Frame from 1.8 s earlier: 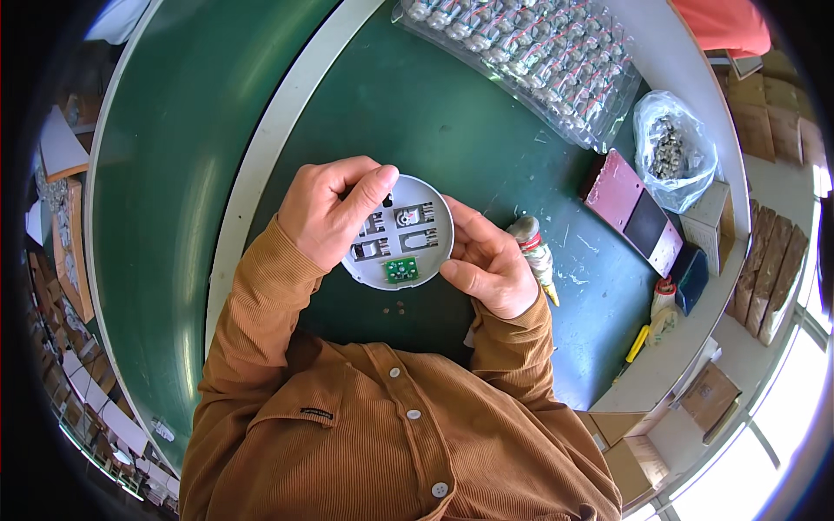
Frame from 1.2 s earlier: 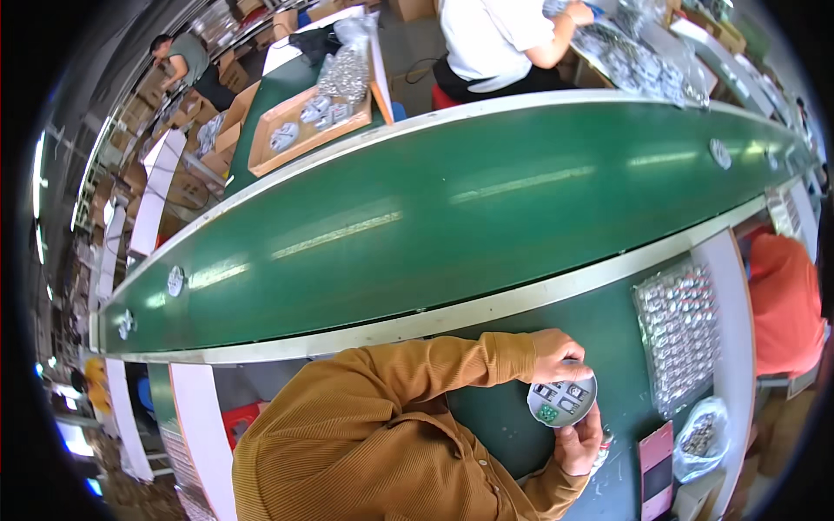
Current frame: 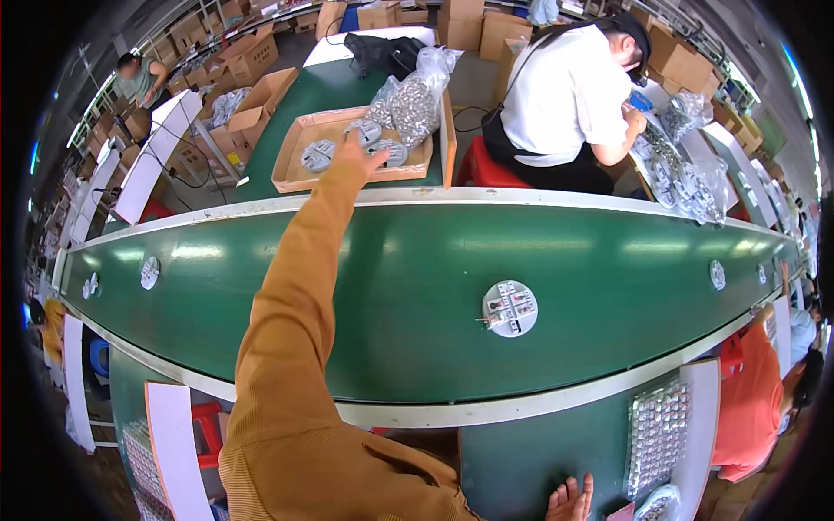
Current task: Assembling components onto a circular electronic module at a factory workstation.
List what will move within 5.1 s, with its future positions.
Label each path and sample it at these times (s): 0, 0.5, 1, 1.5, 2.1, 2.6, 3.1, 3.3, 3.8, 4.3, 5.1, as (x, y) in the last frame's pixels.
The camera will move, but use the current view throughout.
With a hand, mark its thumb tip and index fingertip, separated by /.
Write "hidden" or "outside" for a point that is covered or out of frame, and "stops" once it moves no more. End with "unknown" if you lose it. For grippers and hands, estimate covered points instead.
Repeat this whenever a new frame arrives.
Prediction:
round gray electronic module: (387, 152) (377, 138) (555, 475) (558, 494) (559, 476) stops
left hand: (382, 154)/(359, 132) (393, 156)/(359, 137) (528, 490)/(574, 455) (525, 504)/(563, 483) (574, 451)/(539, 458) stops
right hand: (582, 493)/(587, 473) (586, 497)/(591, 476) (561, 485)/(573, 464) (566, 497)/(569, 474) (561, 496)/(554, 472) (559, 496)/(550, 472) (555, 495)/(549, 471) (555, 495)/(550, 471) (548, 497)/(550, 470) stops

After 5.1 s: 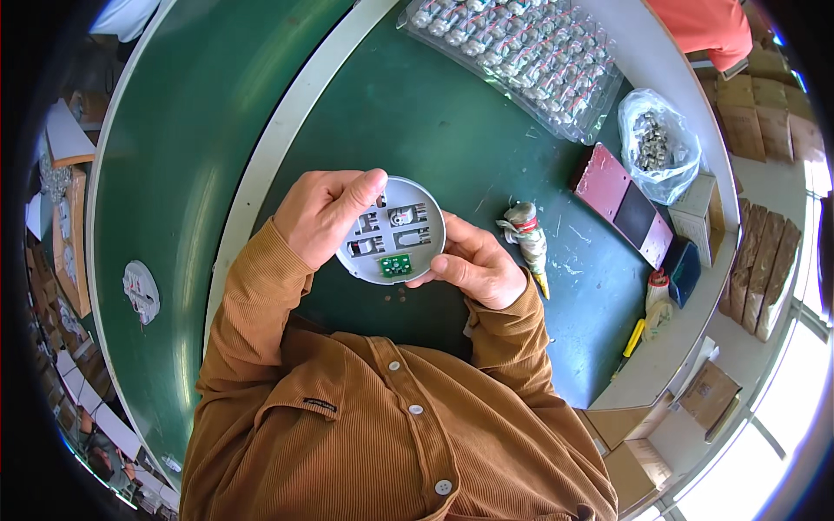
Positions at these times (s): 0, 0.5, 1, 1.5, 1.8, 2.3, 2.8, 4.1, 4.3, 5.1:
round gray electronic module: (390, 231) (403, 225) (40, 256) (77, 197) (76, 210) stops
round gray electronic module: (69, 267) (69, 267) (69, 267) (69, 267) (69, 267) (69, 267) (69, 267) (61, 273) (170, 175) (424, 204)
left hand: (382, 177)/(353, 222) (400, 193)/(393, 207) (104, 197)/(94, 190) (93, 189)/(88, 202) (91, 197)/(87, 200) (106, 188)/(90, 196) (259, 192)/(219, 166) (62, 257)/(57, 260) (140, 205)/(164, 157) (375, 159)/(379, 215)
right hand: (434, 264)/(410, 216) (449, 257)/(422, 215) (487, 211)/(469, 168) (482, 209)/(470, 172) (473, 208)/(457, 172) (482, 203)/(458, 168) (470, 184)/(451, 159) (392, 212)/(387, 201) (388, 210)/(396, 154) (473, 190)/(429, 173)

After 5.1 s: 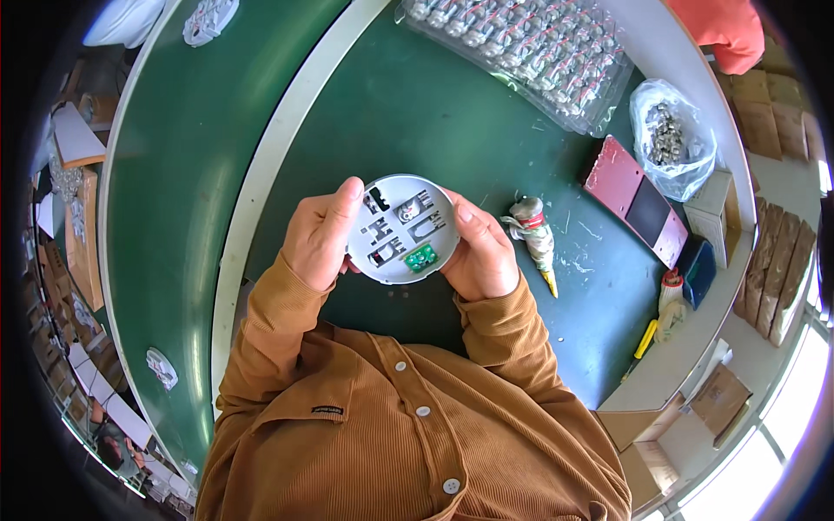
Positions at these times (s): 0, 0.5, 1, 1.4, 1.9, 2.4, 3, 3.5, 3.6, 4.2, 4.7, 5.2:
round gray electronic module: (401, 229) (401, 231) (400, 232) (400, 230) (413, 228) (75, 246) (76, 261) (72, 286) stops
round gray electronic module: (210, 20) (210, 20) (210, 20) (210, 20) (210, 20) (210, 20) (210, 20) (178, 103) (202, 99) (431, 215) (417, 215) (417, 215)
left hand: (351, 181)/(360, 238) (352, 181)/(359, 239) (354, 181)/(361, 241) (359, 180)/(365, 237) (400, 213)/(405, 231) (91, 248)/(85, 250) (78, 245)/(73, 249) (209, 106)/(184, 81) (230, 111)/(209, 75) (424, 229)/(422, 171) (421, 236)/(418, 180) (423, 241)/(425, 185)
right hand: (461, 211)/(417, 191) (461, 215)/(420, 191) (463, 215)/(420, 195) (466, 215)/(425, 191) (486, 202)/(452, 177) (498, 183)/(472, 156) (487, 179)/(467, 157) (466, 187)/(447, 162) (469, 191)/(449, 166) (649, 509)/(646, 518) (652, 507)/outside (654, 499)/(646, 512)

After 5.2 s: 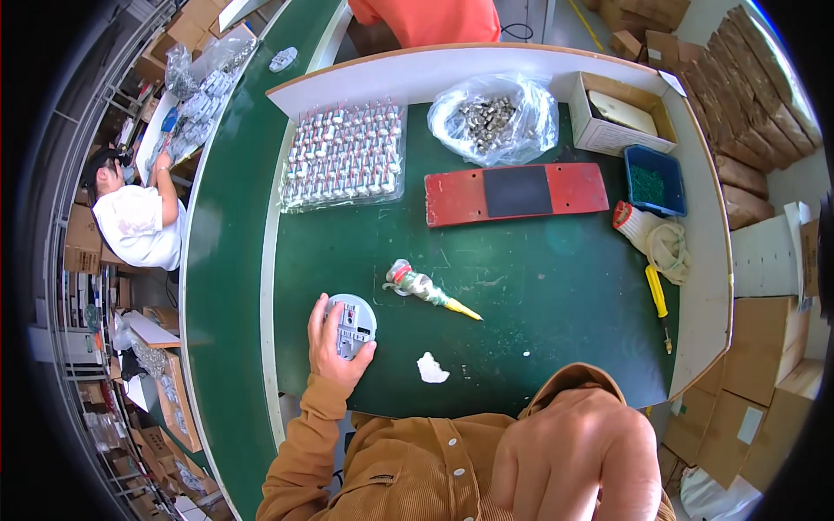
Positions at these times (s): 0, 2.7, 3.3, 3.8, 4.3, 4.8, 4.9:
round gray electronic module: (347, 327) (366, 349) (352, 344) stops
left hand: (370, 343)/(341, 305) (382, 364)/(370, 323) unknown

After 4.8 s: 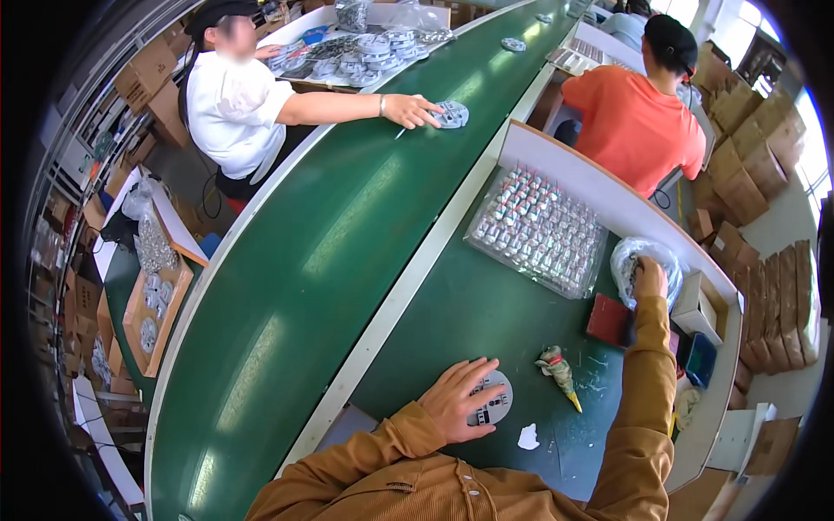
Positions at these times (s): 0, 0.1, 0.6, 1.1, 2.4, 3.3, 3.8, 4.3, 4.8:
small wired motor: hidden hidden hidden hidden hidden (503, 321) (498, 327) (475, 405) (469, 400)
left hand: (492, 421)/(506, 386) (490, 421)/(504, 386) (490, 423)/(506, 389) (468, 419)/(482, 367) (472, 421)/(485, 371) (477, 428)/(493, 380) (465, 425)/(474, 376) (469, 421)/(471, 370) (472, 420)/(472, 370)
right hand: (640, 269)/(640, 260) (639, 272)/(640, 263) (641, 277)/(642, 271) (624, 361)/(628, 350) (544, 314)/(545, 297) (518, 324)/(513, 305) (503, 346)/(507, 332) (482, 414)/(486, 406) (475, 412)/(478, 403)

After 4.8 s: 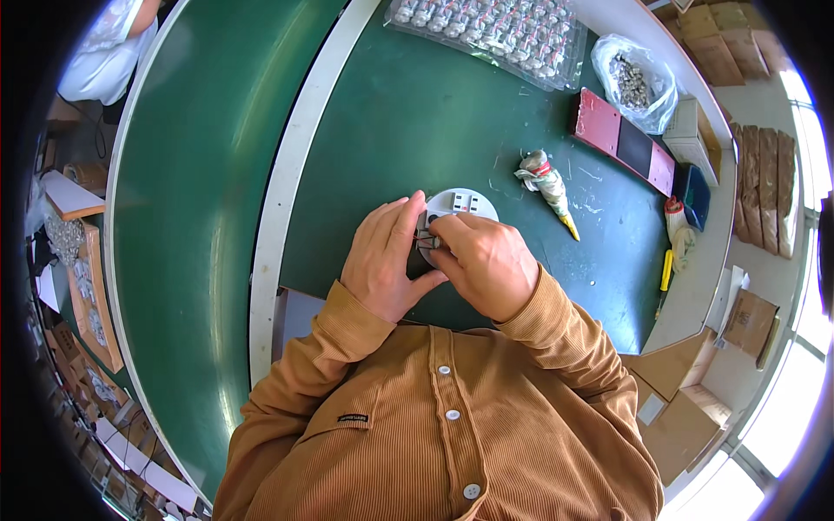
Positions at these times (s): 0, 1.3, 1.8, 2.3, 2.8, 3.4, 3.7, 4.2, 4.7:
glue tube with yellow nozzle: (551, 189) (551, 189) (551, 189) (548, 183) (556, 217) (436, 239) (437, 240) (526, 250) (507, 256)
left hand: (442, 268)/(426, 197) (421, 254)/(429, 228) (415, 250)/(421, 236) (422, 248)/(423, 235) (424, 248)/(423, 235) (423, 250)/(422, 236) (417, 249)/(424, 232) (424, 247)/(428, 221) (460, 245)/(462, 229)
right hand: (444, 257)/(444, 243) (432, 271)/(447, 198) (435, 270)/(450, 199) (542, 205)/(561, 172) (547, 229)/(553, 200) (464, 251)/(462, 240) (463, 256)/(464, 250) (527, 270)/(528, 235) (515, 271)/(512, 239)

